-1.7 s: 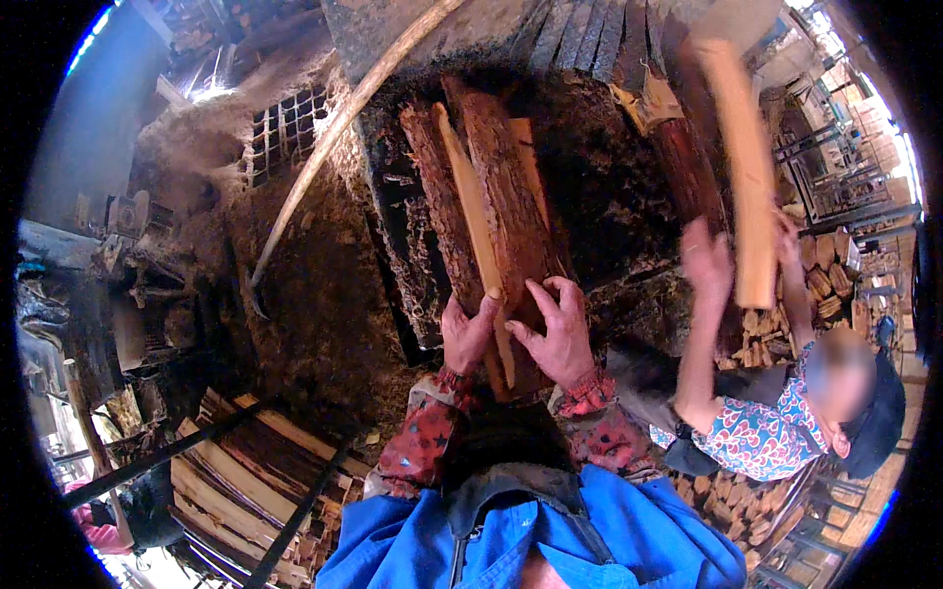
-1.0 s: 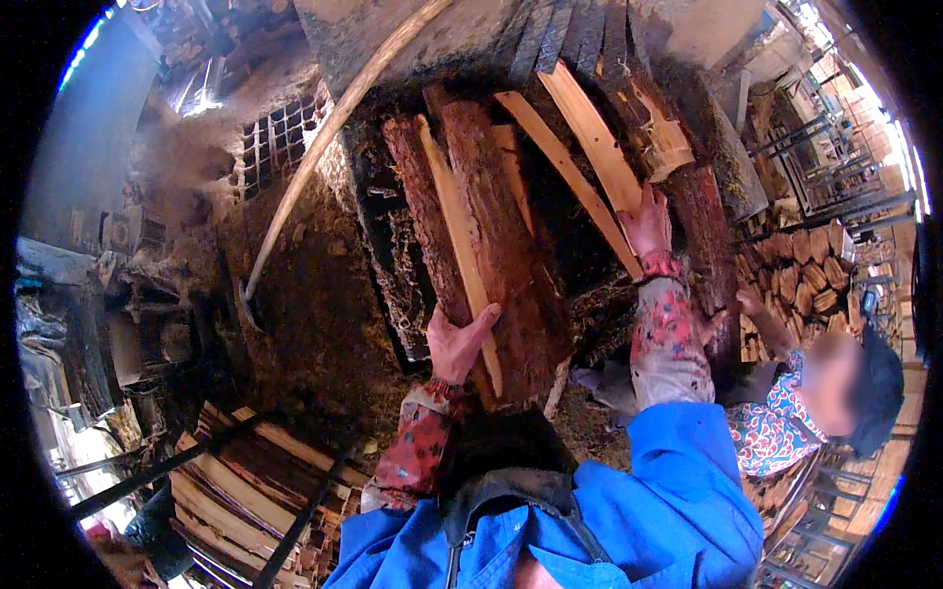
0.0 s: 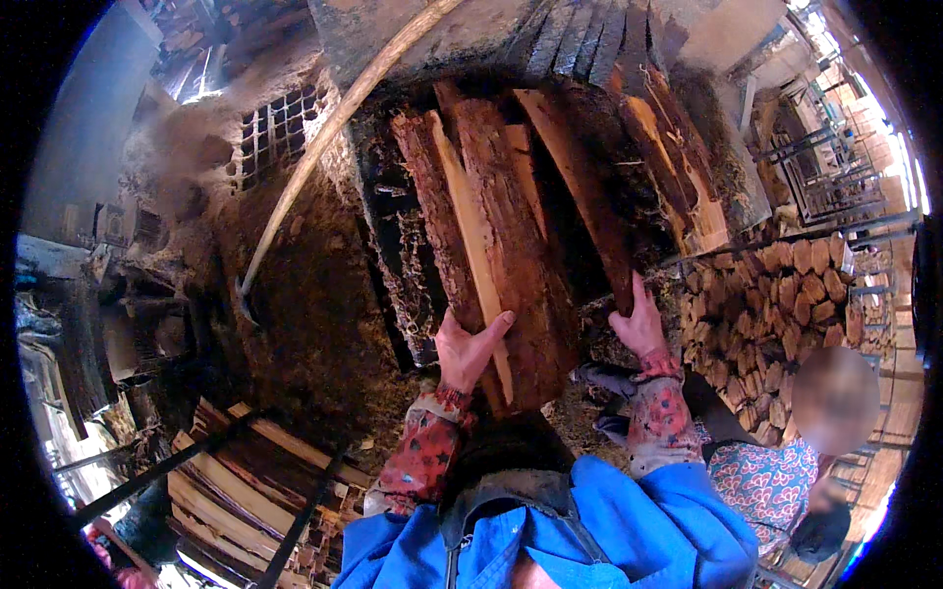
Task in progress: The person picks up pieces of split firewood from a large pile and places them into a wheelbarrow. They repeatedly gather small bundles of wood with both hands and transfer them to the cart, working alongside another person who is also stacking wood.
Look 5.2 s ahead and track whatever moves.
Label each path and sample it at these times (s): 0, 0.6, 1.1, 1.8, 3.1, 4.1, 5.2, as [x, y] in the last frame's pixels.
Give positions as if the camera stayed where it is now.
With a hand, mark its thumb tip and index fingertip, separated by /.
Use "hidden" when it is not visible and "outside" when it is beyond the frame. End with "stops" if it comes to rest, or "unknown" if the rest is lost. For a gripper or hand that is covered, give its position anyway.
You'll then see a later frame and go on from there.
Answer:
bundle of bark-covered wood slabs: [489, 247] [487, 248] [491, 251] [494, 260] [491, 260] [489, 281] [472, 323]
pale-faced split wood slab: [584, 191] [570, 219] [541, 234] [569, 207] [559, 197] [544, 222] [532, 294]
left hand: [504, 315]/[486, 298] [504, 316]/[482, 303] [506, 315]/[485, 299] [499, 317]/[481, 295] [501, 318]/[480, 300] [501, 342]/[482, 323] [462, 375]/[458, 364]
right hand: [614, 315]/[639, 270] [588, 372]/[598, 328] [549, 391]/[588, 333] [534, 387]/[563, 330] [561, 250]/[586, 212] [556, 270]/[561, 243] [588, 306]/[615, 280]

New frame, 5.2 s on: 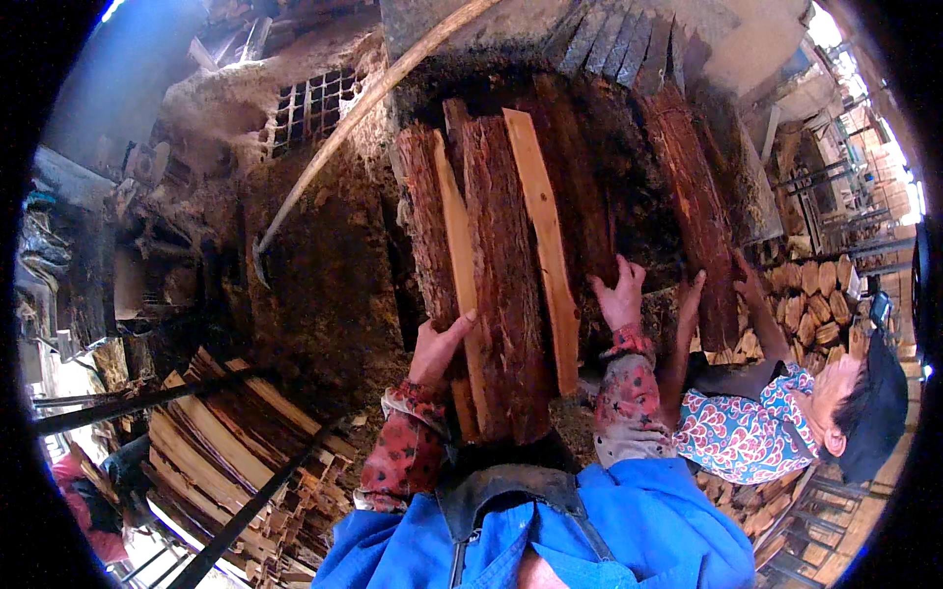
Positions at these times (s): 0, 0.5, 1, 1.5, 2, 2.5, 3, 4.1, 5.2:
bundle of bark-covered wood slabs: [486, 268] [495, 269] [499, 272] [484, 252] [481, 246] [481, 251] [481, 259] [466, 319] [428, 423]
pale-faced split wood slab: [545, 243] [560, 243] [566, 226] [546, 225] [541, 217] [540, 215] [541, 229] [516, 273] hidden
wide bark-covered slab: [578, 177] [613, 187] [524, 238] [506, 225] [505, 222] [510, 230] [502, 241] [475, 301] [417, 406]
thin pale wood strip: hidden hidden [673, 136] [613, 147] [573, 160] [531, 200] [526, 225] [523, 306] [403, 440]
left hand: [472, 315]/[468, 309] [477, 319]/[474, 314] [477, 319]/[473, 317] [467, 299]/[466, 297] [464, 296]/[463, 297] [460, 297]/[463, 295] [429, 291]/[451, 293] [472, 363]/[459, 354] [412, 453]/[423, 445]
right hand: [596, 277]/[622, 256] [635, 267]/[627, 263] [583, 358]/[597, 340] [636, 211]/[654, 192] [589, 274]/[599, 257] [558, 290]/[564, 288] [544, 296]/[547, 299] [521, 325]/[519, 319] [452, 386]/[459, 391]

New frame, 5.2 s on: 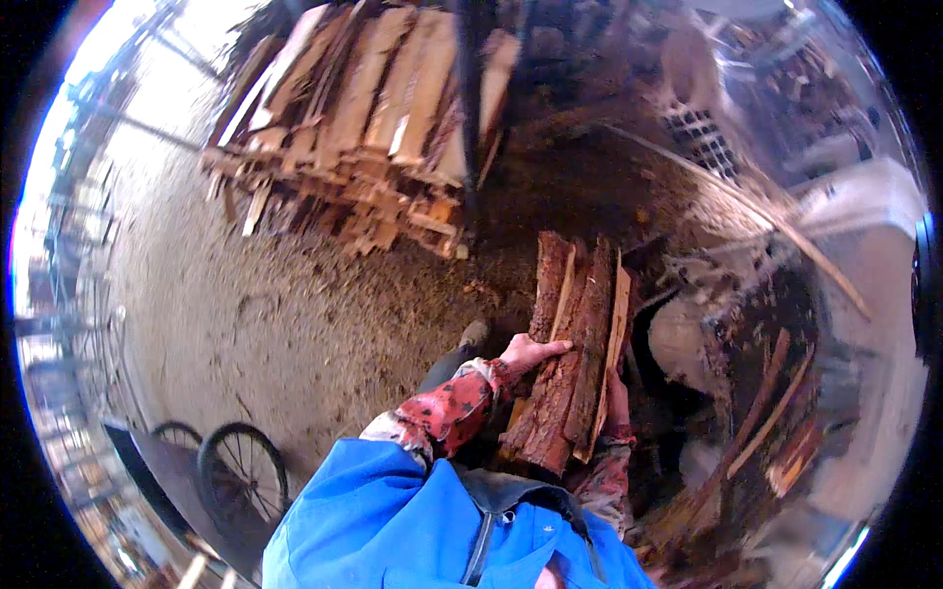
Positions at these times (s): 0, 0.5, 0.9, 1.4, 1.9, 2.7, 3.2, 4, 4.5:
bundle of bark-covered wood slabs: [575, 350] [526, 364] [436, 404] [264, 476] [185, 490] [165, 519] [172, 522] [181, 531] [181, 531]
wide bark-covered slab: [594, 339] [535, 351] [423, 403] [246, 466] [160, 494] [150, 528] [157, 529] hidden hidden
thin pale wood strip: [616, 339] [553, 340] [451, 377] [232, 444] [143, 463] [137, 505] [147, 510] [169, 531] hidden
left hand: [568, 343]/[557, 350] [512, 363]/[506, 370] [412, 406]/[428, 413] [253, 527]/[267, 500] [182, 555]/[185, 537] [167, 561]/[170, 551] [167, 552]/[171, 546] [194, 555]/[204, 559] [204, 554]/[208, 559]
right hand: [609, 366]/[593, 371] [569, 359]/[554, 365] [476, 375]/[464, 386] [294, 466]/[308, 457] [180, 474]/[189, 452] [152, 515]/[158, 503] [153, 516]/[159, 507] [173, 528]/[176, 522] [191, 546]/[186, 537]

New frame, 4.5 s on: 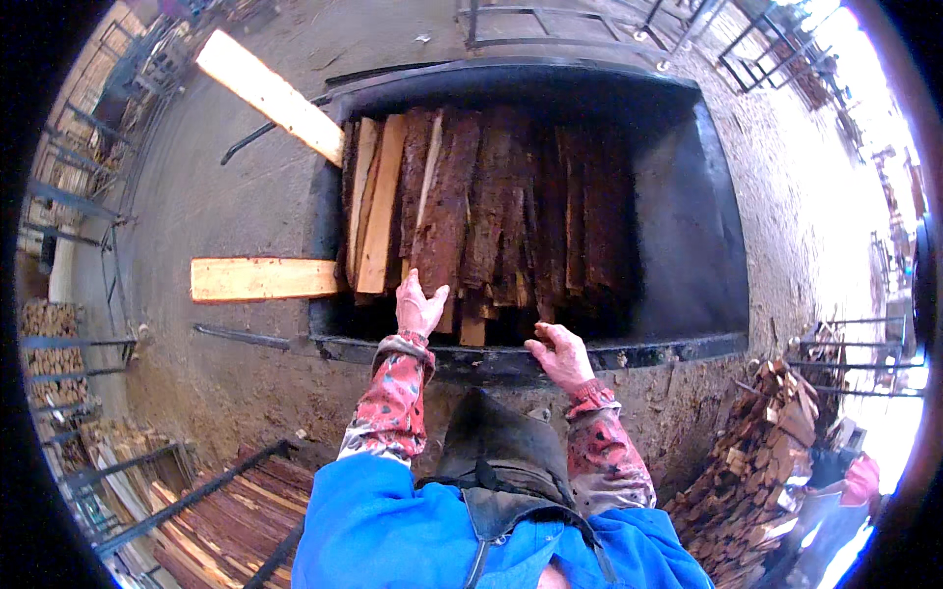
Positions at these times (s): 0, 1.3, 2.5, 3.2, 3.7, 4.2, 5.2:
left hand: [444, 289]/[414, 272] [586, 443]/[581, 431] [629, 484]/[628, 476] [648, 557]/[647, 554] [645, 558]/[637, 554] outside outside
right hand: [529, 345]/[539, 326] [545, 527]/[537, 529] [558, 563]/[549, 560] [555, 581]/[551, 577] outside outside outside

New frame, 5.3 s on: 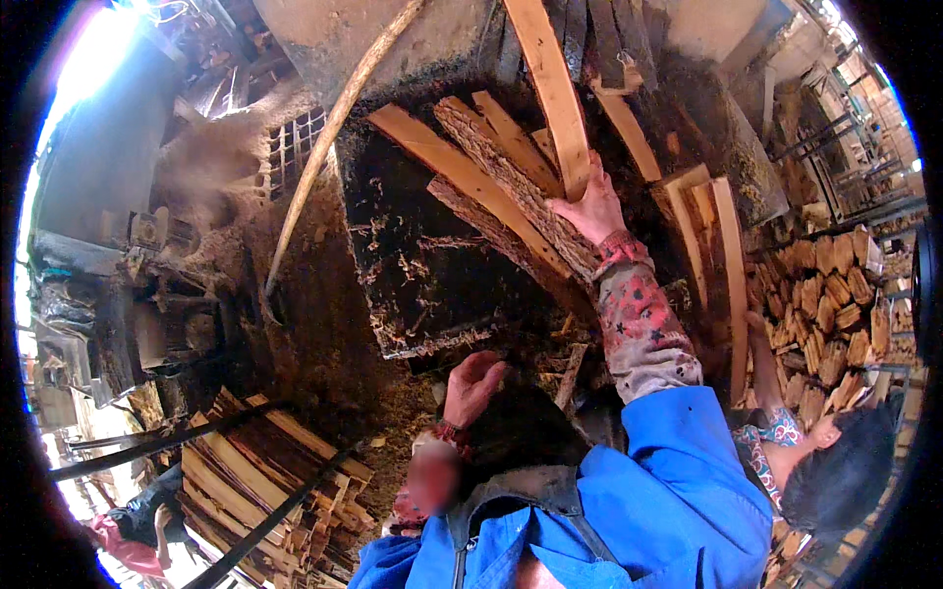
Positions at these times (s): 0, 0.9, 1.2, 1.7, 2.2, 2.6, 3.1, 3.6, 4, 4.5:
flat pale wood plank: [554, 88] [546, 205] [536, 200] [510, 221] [484, 236] [490, 237] [485, 238] [496, 258] [475, 255] [457, 259]
wood slab with branch stub: hidden [598, 231] [573, 199] [549, 221] [523, 244] [526, 240] [519, 237] [527, 258] [510, 246] [486, 256]
bunch of dark and pale wood slabs: [486, 196] [499, 215] [488, 208] [469, 212] [447, 216] [455, 227] [451, 229] [457, 263] [444, 247] [432, 249]
left hand: [500, 367]/[496, 360] [533, 303]/[541, 306] [531, 294]/[550, 292] [504, 309]/[525, 311] [448, 321]/[493, 318] [465, 322]/[511, 317] [445, 320]/[491, 323] [423, 299]/[465, 311] [479, 304]/[480, 302] [447, 283]/[458, 285]
right hand: [555, 202]/[597, 154] [657, 315]/[659, 308] [616, 261]/[622, 253] [543, 274]/[569, 245] [523, 305]/[558, 269] [519, 299]/[552, 267] [497, 294]/[531, 257] [516, 319]/[533, 280] [507, 328]/[530, 275] [483, 299]/[498, 262]

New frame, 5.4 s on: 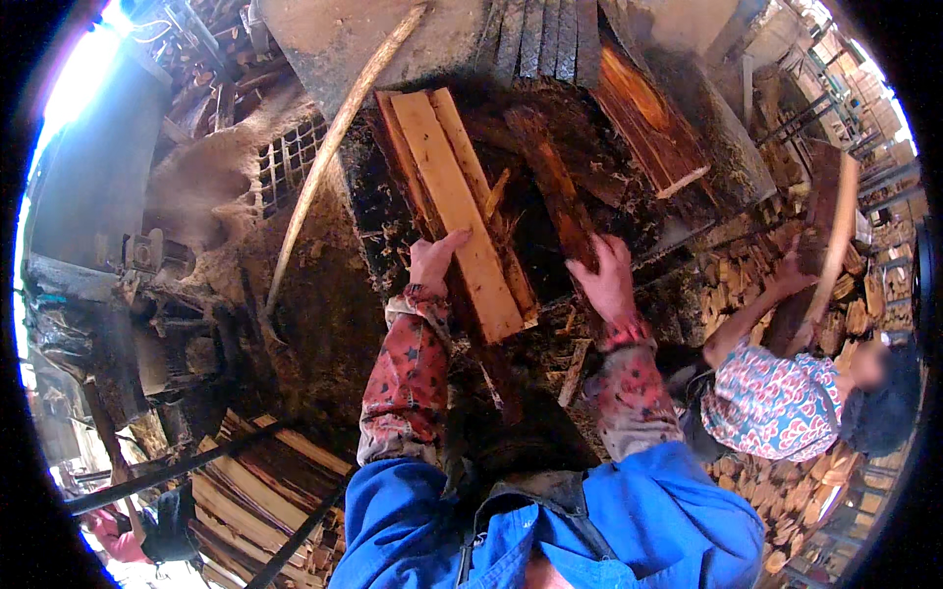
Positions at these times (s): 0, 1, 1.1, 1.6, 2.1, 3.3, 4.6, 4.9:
flat pale wood plank: [457, 214] [454, 209] [455, 206] [450, 219] [454, 235] [435, 224] hidden hidden
wood slab with branch stub: [486, 206] [485, 201] [485, 198] [479, 211] [485, 223] [502, 236] hidden hidden
bunch of dark and pale wood slabs: [424, 206] [421, 205] [421, 202] [413, 216] [420, 231] [416, 224] [435, 240] [437, 249]
dark reddish wood slab: [563, 199] [535, 156] [531, 162] [518, 196] [525, 203] [464, 207] hidden hidden
narrow orange-brown wood slab: hidden hidden hidden hidden hidden [532, 151] [490, 254] [472, 255]
left hand: [465, 229]/[462, 230] [464, 231]/[458, 234] [467, 227]/[462, 229] [460, 240]/[456, 247] [464, 262]/[461, 262] [466, 257]/[460, 256] [449, 243]/[445, 262] [470, 261]/[458, 269]
right hand: [571, 264]/[593, 234] [579, 215]/[598, 171] [569, 225]/[588, 184] [528, 272]/[545, 241] [546, 285]/[563, 271] [616, 231]/[635, 208] [549, 337]/[549, 315] [536, 341]/[538, 317]

